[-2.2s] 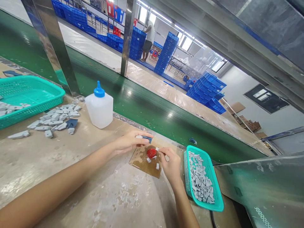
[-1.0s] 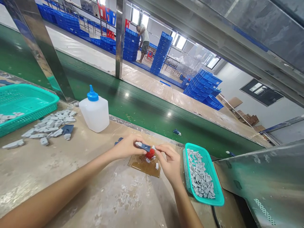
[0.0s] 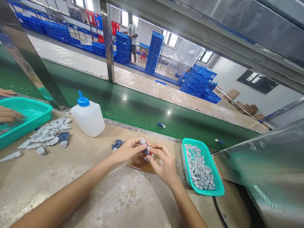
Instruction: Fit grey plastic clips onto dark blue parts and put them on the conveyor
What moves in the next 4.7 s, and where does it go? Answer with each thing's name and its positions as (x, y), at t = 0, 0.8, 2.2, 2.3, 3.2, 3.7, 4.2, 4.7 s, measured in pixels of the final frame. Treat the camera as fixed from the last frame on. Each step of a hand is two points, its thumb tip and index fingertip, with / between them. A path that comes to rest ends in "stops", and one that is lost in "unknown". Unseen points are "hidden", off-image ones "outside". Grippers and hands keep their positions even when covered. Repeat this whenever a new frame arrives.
dark blue part with grey tip: (145, 148) (136, 127) (120, 117) (120, 117) hidden hidden hidden hidden
dark blue part with grey tip: (161, 125) (161, 125) (142, 132) (139, 137) (132, 150) (130, 139) (135, 138) (141, 143)
small grey plastic clip: hidden hidden hidden hidden (148, 154) (151, 150) (152, 148) (149, 145)
left hand: (150, 148)/(148, 149) (141, 126)/(134, 122) (142, 130)/(141, 127) (141, 134)/(140, 131) (151, 151)/(147, 151) (138, 139)/(139, 135) (142, 141)/(141, 136) (147, 148)/(147, 142)
right hand: (150, 155)/(147, 151) (196, 148)/(193, 146) (192, 156)/(186, 155) (192, 156)/(186, 155) (152, 155)/(146, 156) (155, 151)/(150, 153) (156, 150)/(151, 152) (152, 148)/(149, 147)

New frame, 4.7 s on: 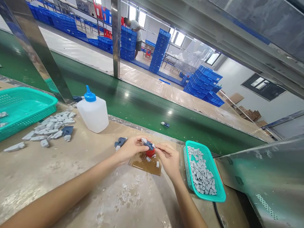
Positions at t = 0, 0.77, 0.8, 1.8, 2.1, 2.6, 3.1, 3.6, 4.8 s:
dark blue part with grey tip: (149, 144) (144, 125) (141, 122) (114, 109) (114, 109) hidden hidden hidden hidden
dark blue part with grey tip: (165, 124) (165, 124) (165, 124) (147, 143) (141, 151) (135, 138) (141, 141) (143, 143) (154, 147)
small grey plastic clip: hidden hidden hidden (175, 156) (156, 155) (161, 148) (154, 150) (154, 150) (155, 146)
left hand: (152, 148)/(151, 142) (144, 130)/(145, 120) (142, 127)/(144, 117) (158, 147)/(156, 146) (160, 158)/(155, 156) (149, 143)/(144, 135) (148, 146)/(150, 141) (147, 149)/(148, 146) (155, 149)/(151, 147)
right hand: (156, 149)/(153, 147) (191, 152)/(185, 147) (195, 153)/(188, 149) (178, 156)/(174, 155) (158, 159)/(156, 159) (163, 149)/(161, 150) (158, 151)/(154, 152) (158, 151)/(154, 151) (155, 153)/(153, 149)

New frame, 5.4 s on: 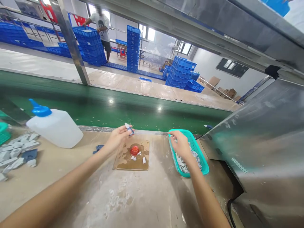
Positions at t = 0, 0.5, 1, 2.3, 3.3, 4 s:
dark blue part with grey tip: (129, 129) (115, 121) (104, 119) stops
dark blue part with grey tip: (98, 150) (98, 150) hidden (122, 154) (129, 155) (127, 154)
small grey plastic clip: hidden hidden (159, 143) (136, 148) (132, 151) hidden
left hand: (133, 130)/(132, 126) (118, 127)/(116, 124) unknown
right hand: (171, 138)/(166, 133) (186, 143)/(182, 147) (161, 141)/(159, 142) (140, 150)/(136, 152) (136, 153)/(132, 153) (131, 160)/(125, 156)

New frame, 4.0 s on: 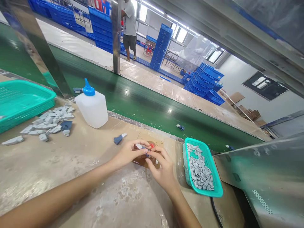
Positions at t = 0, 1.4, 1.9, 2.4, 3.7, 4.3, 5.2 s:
dark blue part with grey tip: (143, 149) (124, 109) (124, 109) (124, 109) (124, 109) (124, 109) hidden
dark blue part with grey tip: (181, 127) (164, 117) (143, 152) (135, 147) (140, 149) (141, 150) (144, 120)
small grey plastic clip: hidden (194, 147) (152, 158) (152, 149) (153, 147) (145, 151) hidden
left hand: (150, 149)/(149, 146) (163, 123)/(165, 119) (157, 158)/(152, 157) (142, 154)/(141, 149) (142, 153)/(144, 149) (145, 155)/(146, 150) (144, 120)/(144, 119)
right hand: (151, 157)/(147, 152) (193, 148)/(193, 149) (156, 160)/(150, 159) (155, 154)/(151, 154) (156, 150)/(152, 150) (147, 158)/(144, 154) (195, 150)/(192, 146)

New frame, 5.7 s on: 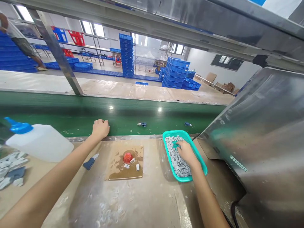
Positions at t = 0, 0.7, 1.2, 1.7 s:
dark blue part with grey tip: (98, 132) (81, 130) stops
dark blue part with grey tip: (142, 124) (118, 132) (93, 157) (91, 152)
small grey plastic clip: hidden (164, 142) (121, 158) (128, 154)
left hand: (110, 125)/(109, 121) (127, 137)/(130, 130) (121, 156)/(119, 158) (108, 158)/(115, 149)
right hand: (179, 147)/(175, 143) (165, 145)/(161, 143) (124, 159)/(119, 159) (132, 154)/(129, 158)

